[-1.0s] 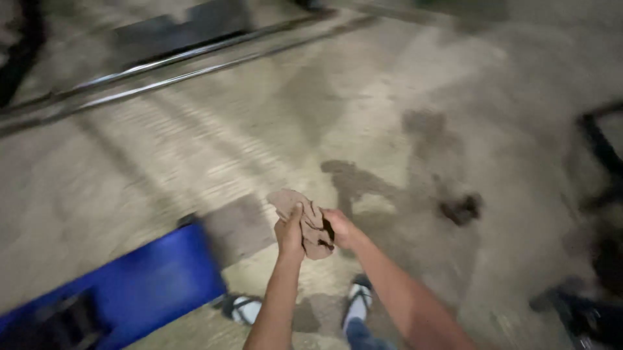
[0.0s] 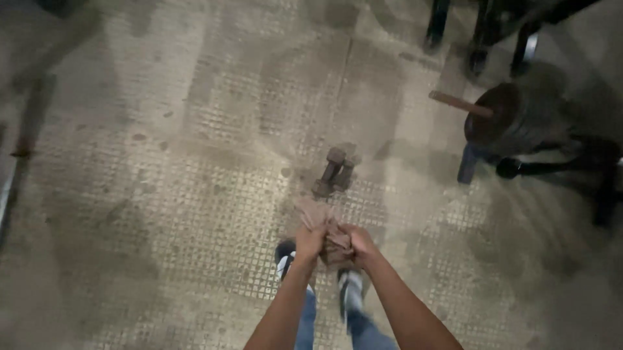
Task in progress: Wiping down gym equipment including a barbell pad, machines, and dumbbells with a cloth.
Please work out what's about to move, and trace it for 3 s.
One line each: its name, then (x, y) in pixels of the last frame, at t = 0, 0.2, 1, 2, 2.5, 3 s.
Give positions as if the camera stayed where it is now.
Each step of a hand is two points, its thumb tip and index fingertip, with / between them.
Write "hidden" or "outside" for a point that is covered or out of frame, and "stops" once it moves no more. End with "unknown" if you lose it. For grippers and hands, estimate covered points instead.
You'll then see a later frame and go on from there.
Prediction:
beige cloth: (329, 236) (339, 219) (325, 139) (363, 207) outside outside
small dark dumbbell: (346, 173) (346, 173) hidden (331, 186) (205, 283) outside
left hand: (325, 224)/(325, 221) (338, 210)/(334, 208) (315, 127)/(281, 121) (345, 155)/(335, 153) outside outside
right hand: (342, 223)/(337, 227) (360, 228)/(355, 234) (346, 134)/(332, 139) (376, 178)/(345, 187) outside outside

